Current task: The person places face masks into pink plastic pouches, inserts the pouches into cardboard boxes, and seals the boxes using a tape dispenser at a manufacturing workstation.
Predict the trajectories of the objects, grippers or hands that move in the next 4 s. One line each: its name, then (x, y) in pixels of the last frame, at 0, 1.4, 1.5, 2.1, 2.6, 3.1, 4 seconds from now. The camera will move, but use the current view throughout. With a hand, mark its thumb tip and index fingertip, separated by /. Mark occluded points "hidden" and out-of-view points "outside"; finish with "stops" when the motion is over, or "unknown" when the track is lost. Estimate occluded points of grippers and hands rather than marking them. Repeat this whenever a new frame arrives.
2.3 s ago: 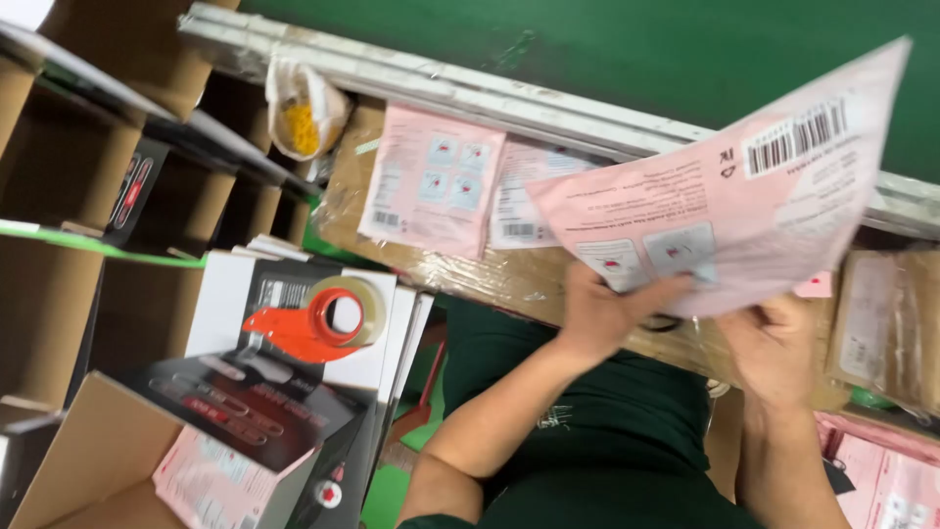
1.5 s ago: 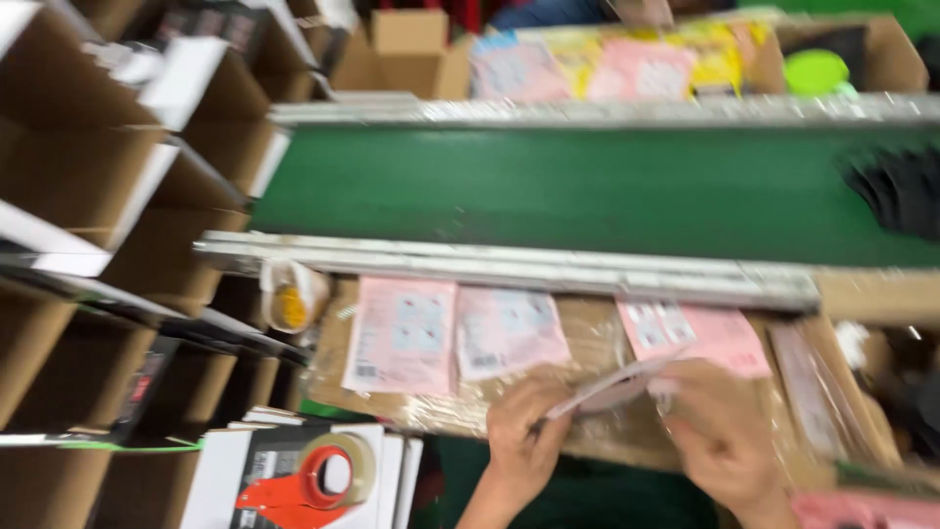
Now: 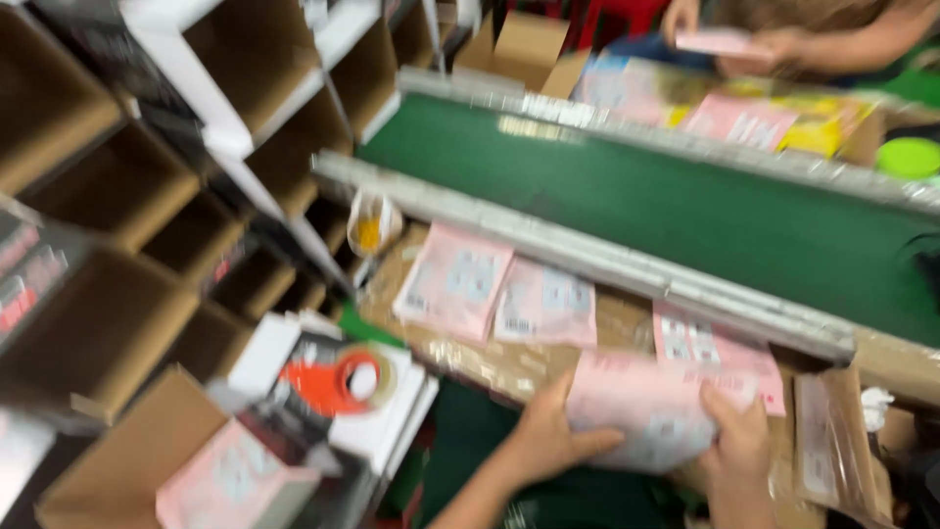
pink plastic mask pouch: (654, 408) (571, 297) stops
bunch of black face masks: outside outside outside outside outside (694, 340) (634, 373)
left hand: (616, 433)/(603, 376) (640, 435)/(657, 405) (637, 434)/(656, 406) (625, 435)/(641, 417) (621, 428)/(636, 413) (657, 412)/(689, 398) (622, 388)/(632, 357)
right hand: (708, 394)/(708, 363) (705, 372)/(709, 368) (818, 350)/(826, 333) (917, 293)/outside outside (729, 389)/(727, 337) (638, 406)/(662, 350)

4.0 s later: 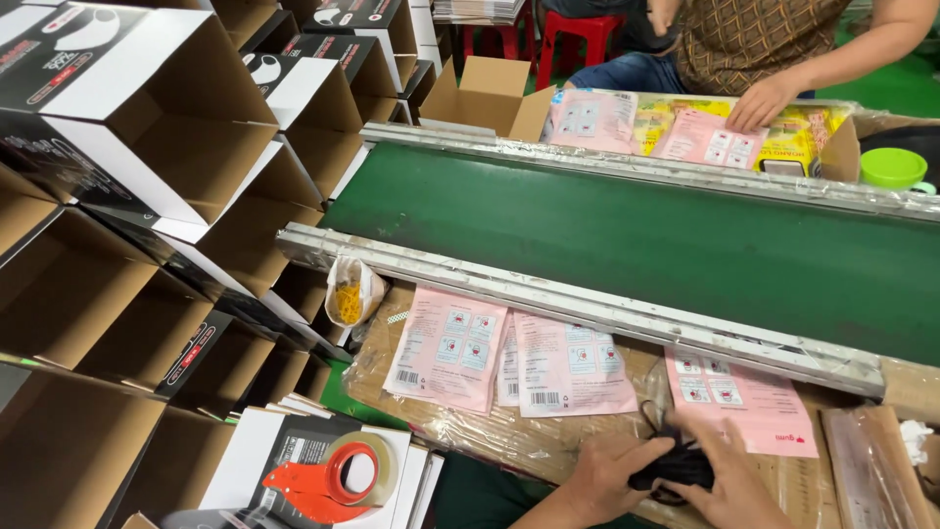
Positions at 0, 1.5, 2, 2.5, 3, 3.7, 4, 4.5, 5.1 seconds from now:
pink plastic mask pouch: (739, 401) (739, 401) (739, 401) (753, 401) (802, 402) (614, 396) (646, 419) (643, 440) (675, 483)
bunch of black face masks: (673, 461) outside outside (866, 496) (804, 504) (674, 509) hidden hidden hidden
left hand: (658, 474)/(665, 440) (698, 527)/(711, 503) (738, 478)/(737, 453) (722, 450)/(726, 439) (760, 435)/(758, 439) (637, 479)/(628, 451) (665, 491)/(647, 444) outside/(669, 480) (609, 492)/(605, 487)
right hand: (673, 482)/(688, 416) outside/(724, 462) outside (903, 483)/(901, 459) (813, 466)/(819, 445) (703, 490)/(711, 468) (695, 490)/(693, 470) (681, 474)/(664, 436) (737, 453)/(733, 445)

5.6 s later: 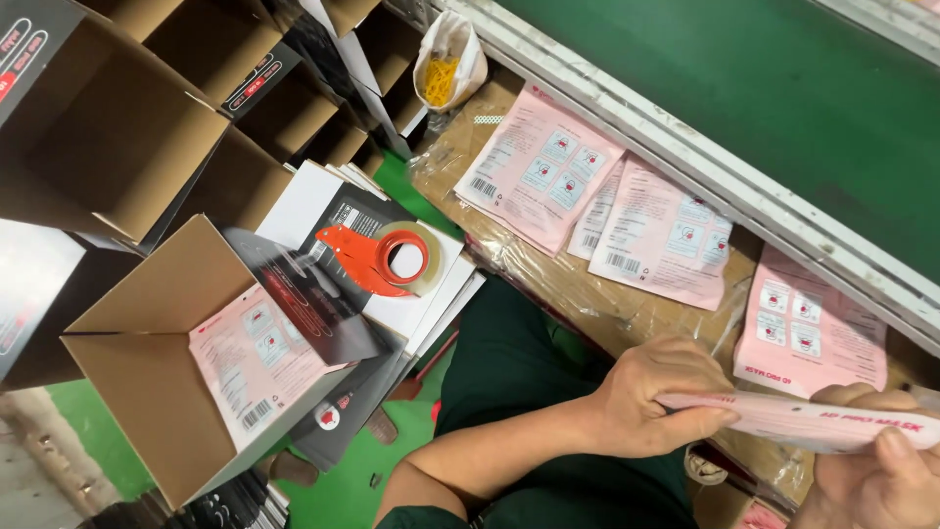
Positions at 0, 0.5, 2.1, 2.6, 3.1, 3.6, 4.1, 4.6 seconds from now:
pink plastic mask pouch: (664, 235) (664, 235) hidden (259, 330) outside (196, 372) outside outside
pink plastic mask pouch: (801, 420) (542, 144) (221, 358) (221, 420) hidden hidden hidden hidden
stack of filled pink pouches: (539, 168) (539, 168) (251, 375) (243, 430) hidden hidden hidden hidden
small stack of filled pink pouches: (595, 217) (595, 217) hidden (292, 330) (259, 384) hidden hidden hidden
black and white cardboard box: (213, 360) (213, 360) (213, 360) (217, 402) (183, 430) (256, 358) (248, 373) (265, 371)
left hand: (726, 419)/(719, 411) (515, 139)/(512, 130) (167, 381)/(110, 371) (280, 451)/(209, 447) (228, 443)/(175, 414) (325, 384)/(324, 309) (211, 392)/(192, 358) (295, 376)/(283, 349)
right hand: (879, 442)/(866, 439) (729, 253)/(738, 237) unknown

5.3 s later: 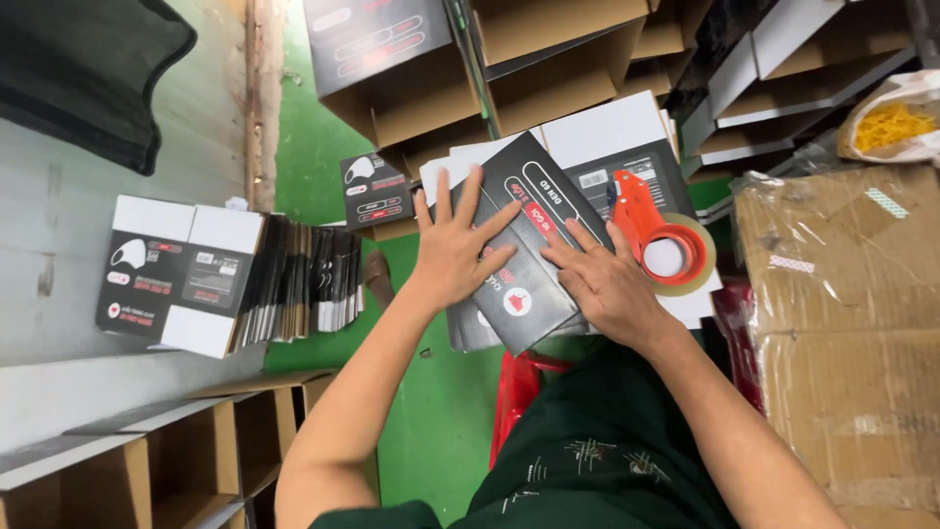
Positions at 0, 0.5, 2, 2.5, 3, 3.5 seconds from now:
black and white cardboard box: (521, 242) (533, 252) (481, 279) (481, 279) (507, 266) (523, 245)
orange tape dispenser: (658, 240) (647, 245) (546, 246) (559, 261) (556, 260) (624, 334)
left hand: (508, 247)/(508, 200) (505, 232)/(495, 167) (504, 160)/(509, 168) (486, 148)/(491, 153) (507, 186)/(480, 174) (496, 170)/(459, 186)
right hand: (560, 274)/(545, 251) (621, 299)/(633, 263) (591, 266)/(576, 247) (597, 270)/(589, 263) (574, 240)/(583, 257) (655, 343)/(646, 339)

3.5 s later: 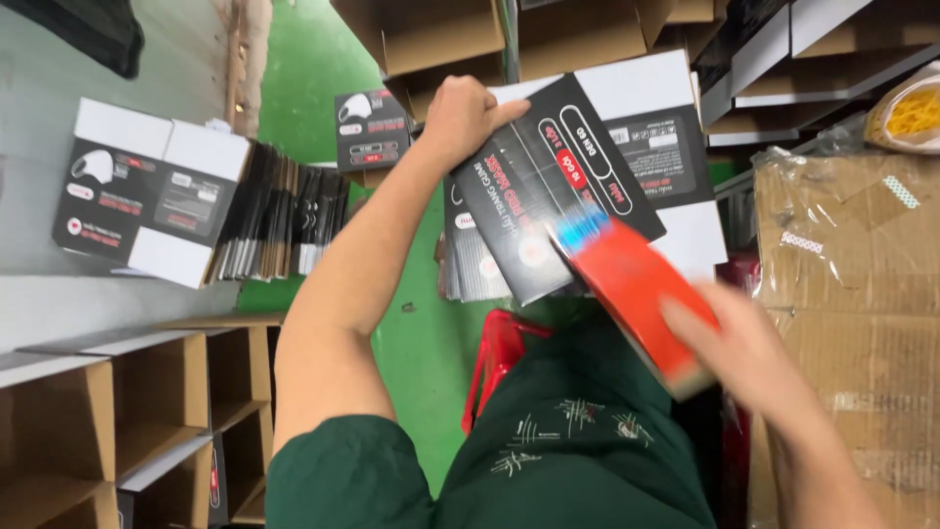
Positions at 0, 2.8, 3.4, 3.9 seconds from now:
black and white cardboard box: hidden outside (304, 118) (486, 140)
orange tape dispenser: (639, 298) (626, 209) stops
left hand: (525, 111)/(483, 125) outside (373, 276)/(385, 282) (499, 240)/(529, 250)
right hand: (670, 311)/(659, 306) (728, 309)/(782, 289) (739, 328)/(790, 306) (781, 430)/(818, 412)

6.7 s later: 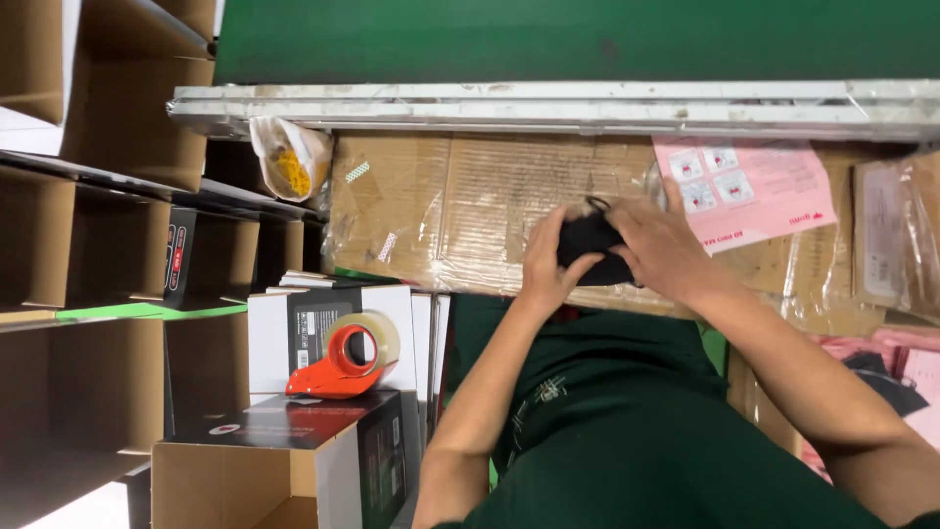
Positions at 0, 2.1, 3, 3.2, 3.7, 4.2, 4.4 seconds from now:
pink plastic mask pouch: (745, 188) (573, 148) (563, 161) (586, 140) (576, 233) (590, 252) (588, 260)
bunch of black face masks: (595, 247) (649, 211) hidden hidden hidden hidden hidden
left hand: (592, 254)/(568, 216) (547, 267)/(540, 260) (562, 264)/(545, 219) (592, 274)/(593, 244) (501, 293)/(496, 282) (499, 313)/(502, 306) (503, 318)/(508, 306)
right hand: (614, 259)/(611, 218) (645, 178)/(653, 141) (591, 269)/(559, 215) (615, 199)/(600, 165) (646, 212)/(662, 156) (659, 220)/(647, 216) (665, 236)/(643, 225)

